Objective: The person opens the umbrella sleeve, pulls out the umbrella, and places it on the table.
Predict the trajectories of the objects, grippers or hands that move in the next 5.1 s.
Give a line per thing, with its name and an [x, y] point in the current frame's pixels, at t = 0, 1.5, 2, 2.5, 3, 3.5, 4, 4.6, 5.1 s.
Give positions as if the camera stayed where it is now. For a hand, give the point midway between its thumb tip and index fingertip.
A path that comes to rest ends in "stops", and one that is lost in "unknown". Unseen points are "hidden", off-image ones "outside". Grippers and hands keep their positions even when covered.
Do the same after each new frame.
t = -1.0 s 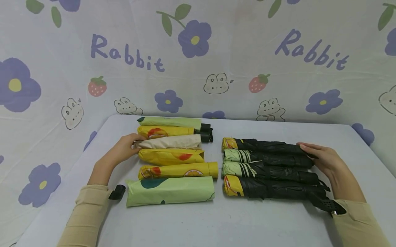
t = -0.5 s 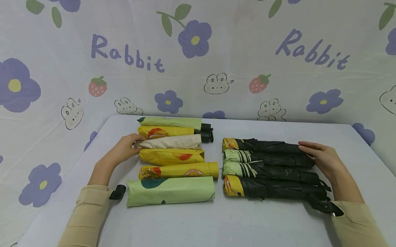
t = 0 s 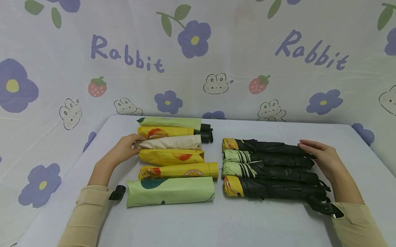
left hand: [152, 143] [152, 131] [153, 127] [158, 128] [157, 130] stops
right hand: [294, 140] [282, 126] [262, 125] [243, 125] [229, 126] [217, 127] [211, 133] [210, 133] [207, 134]

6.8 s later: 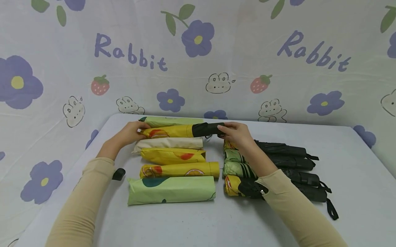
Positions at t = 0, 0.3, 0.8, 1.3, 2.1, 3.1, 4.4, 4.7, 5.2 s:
yellow fruit-print umbrella sleeve: [168, 132] [169, 132] [171, 133] [173, 133] stops
black folded umbrella with yellow tip: [201, 130] [202, 129] [205, 130] [208, 130] [212, 131] [215, 129] [224, 129] [225, 128] [229, 125]
right hand: [223, 124] [225, 124] [230, 123] [235, 122] [244, 121] [245, 119] [259, 118] [258, 116] [261, 113]

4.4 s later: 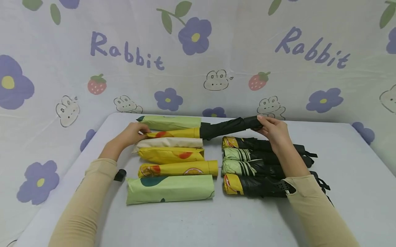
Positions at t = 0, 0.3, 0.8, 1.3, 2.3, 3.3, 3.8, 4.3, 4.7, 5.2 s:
black folded umbrella with yellow tip: [222, 128] [223, 127] [227, 124] [228, 124] [254, 125] [265, 131] stops
right hand: [257, 116] [256, 115] [259, 112] [261, 112] [285, 115] [295, 126] unknown

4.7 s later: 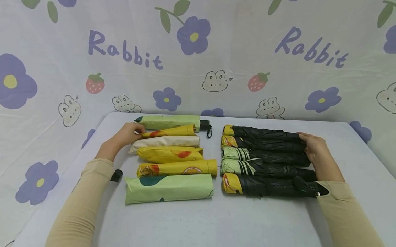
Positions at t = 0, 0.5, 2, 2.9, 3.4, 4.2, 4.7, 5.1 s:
left hand: [152, 135] [152, 135] [156, 130] [151, 118] [153, 120] [153, 123] stops
right hand: [289, 131] [292, 132] [263, 116] [230, 117] [218, 120] [210, 125] stops

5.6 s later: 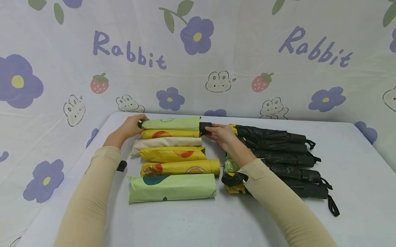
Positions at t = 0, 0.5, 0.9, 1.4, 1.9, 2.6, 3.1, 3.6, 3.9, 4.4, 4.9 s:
black folded umbrella with green striped tip: [205, 127] [204, 127] [204, 125] [207, 122] [209, 121] [216, 118] [225, 117] [235, 117] [241, 116] [256, 117] [268, 120]
right hand: [211, 125] [211, 124] [212, 122] [222, 118] [231, 116] [243, 110] [256, 107] [268, 108] [274, 109] [289, 112] [301, 117]

